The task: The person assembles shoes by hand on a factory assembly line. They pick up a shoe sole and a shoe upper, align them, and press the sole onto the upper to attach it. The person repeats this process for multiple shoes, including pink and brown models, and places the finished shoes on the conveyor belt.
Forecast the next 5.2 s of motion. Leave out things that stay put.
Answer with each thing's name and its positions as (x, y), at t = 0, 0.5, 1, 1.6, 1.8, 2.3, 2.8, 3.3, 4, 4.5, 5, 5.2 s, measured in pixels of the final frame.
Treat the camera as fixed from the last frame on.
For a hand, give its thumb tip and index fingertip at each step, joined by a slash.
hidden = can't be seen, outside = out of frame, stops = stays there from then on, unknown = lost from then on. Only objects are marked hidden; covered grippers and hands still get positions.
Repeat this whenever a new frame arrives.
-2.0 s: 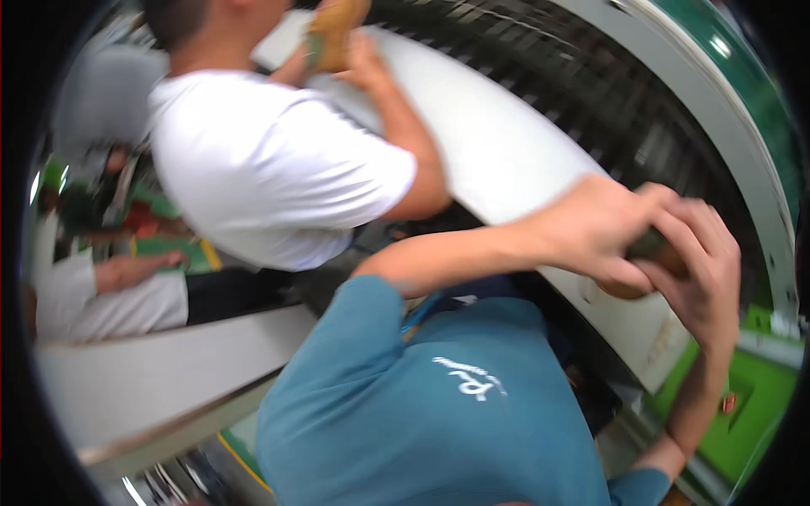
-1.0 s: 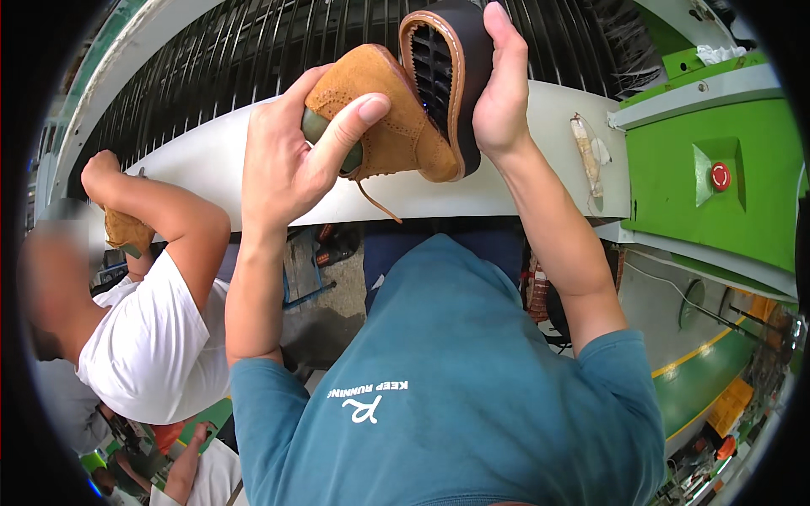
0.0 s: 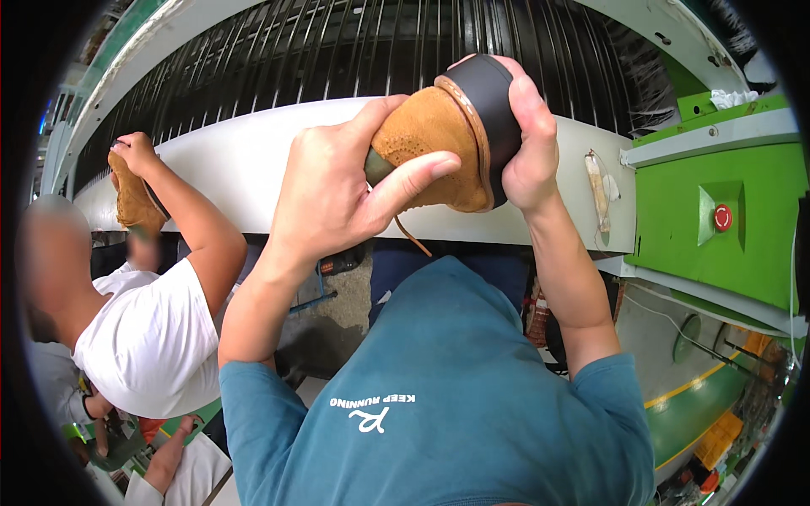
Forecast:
brown suede shoe upper: (428, 145) (433, 175) (434, 172) (435, 166) (435, 166) (445, 150) (473, 167) (476, 273) (482, 257) (423, 203) (420, 194) (437, 185)
black rubber shoe sole: (487, 120) (490, 145) (492, 140) (495, 138) (496, 137) (496, 124) (517, 138) (526, 271) (539, 259) (469, 222) (436, 233) (445, 229)
left hand: (440, 160)/(415, 106) (447, 215)/(421, 133) (448, 210)/(421, 126) (445, 206)/(420, 125) (446, 206)/(420, 124) (454, 188)/(424, 115) (478, 223)/(447, 134) (492, 316)/(467, 245) (490, 299)/(479, 210) (439, 244)/(398, 169) (417, 261)/(398, 158) (407, 254)/(408, 155)
right hand: (522, 77)/(457, 69) (506, 117)/(463, 94) (516, 110)/(467, 90) (520, 106)/(466, 83) (519, 104)/(463, 84) (513, 85)/(461, 75) (525, 137)/(495, 102) (526, 328)/(522, 255) (525, 279)/(522, 228) (440, 241)/(438, 208) (450, 246)/(439, 162) (467, 227)/(473, 141)

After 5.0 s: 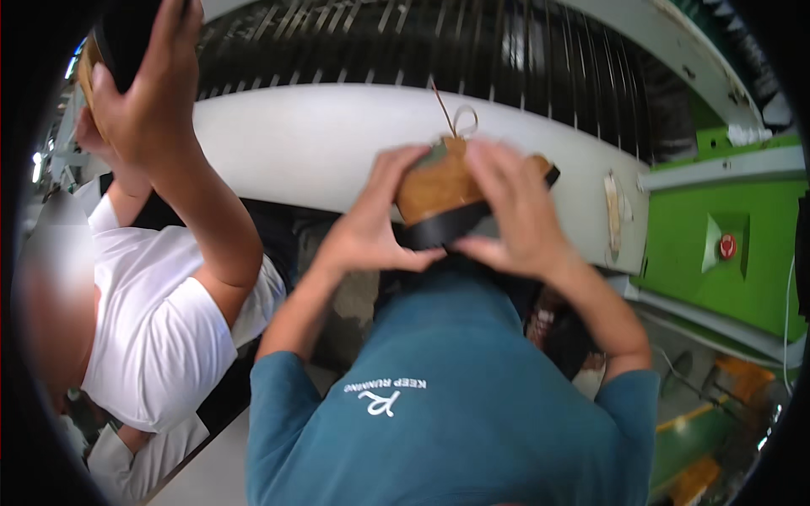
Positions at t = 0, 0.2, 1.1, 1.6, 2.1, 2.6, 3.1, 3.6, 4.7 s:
brown suede shoe upper: (445, 183) (463, 178) (467, 173) (489, 181) (492, 181) (501, 176) (486, 147) (484, 161) (487, 165)
black rubber shoe sole: (456, 223) (464, 221) (461, 214) (495, 216) (499, 219) (508, 212) (457, 193) (472, 196) (467, 201)
left hand: (432, 249)/(429, 146) (423, 241)/(439, 144) (441, 220)/(454, 131) (481, 213)/(518, 156) (492, 226)/(516, 164) (496, 232)/(508, 153) (449, 205)/(407, 93) (460, 207)/(456, 130) (467, 209)/(449, 139)
right hand: (466, 239)/(470, 153) (485, 223)/(503, 141) (479, 220)/(504, 158) (500, 238)/(522, 173) (495, 231)/(521, 179) (513, 254)/(582, 156) (505, 211)/(547, 114) (491, 204)/(524, 123) (490, 202)/(530, 131)

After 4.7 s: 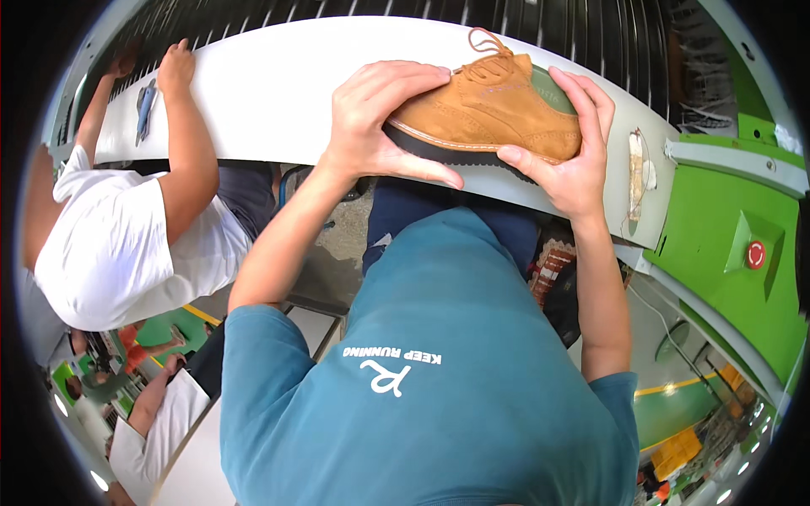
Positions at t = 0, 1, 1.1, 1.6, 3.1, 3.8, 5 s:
brown suede shoe upper: (494, 111) (504, 111) (508, 117) (526, 113) (348, 119) (268, 77) hidden
black rubber shoe sole: (466, 154) (490, 150) (493, 154) (498, 182) (380, 203) (296, 131) hidden
left hand: (466, 164)/(444, 78) (484, 139)/(470, 38) (490, 152)/(492, 39) (507, 186)/(541, 28) (433, 233)/(304, 32) (325, 149)/(260, 45) unknown
right hand: (496, 155)/(550, 74) (514, 177)/(557, 76) (516, 179)/(558, 76) (490, 156)/(541, 42) (400, 198)/(344, 21) (446, 82)/(457, 18) (529, 120)/(534, 103)

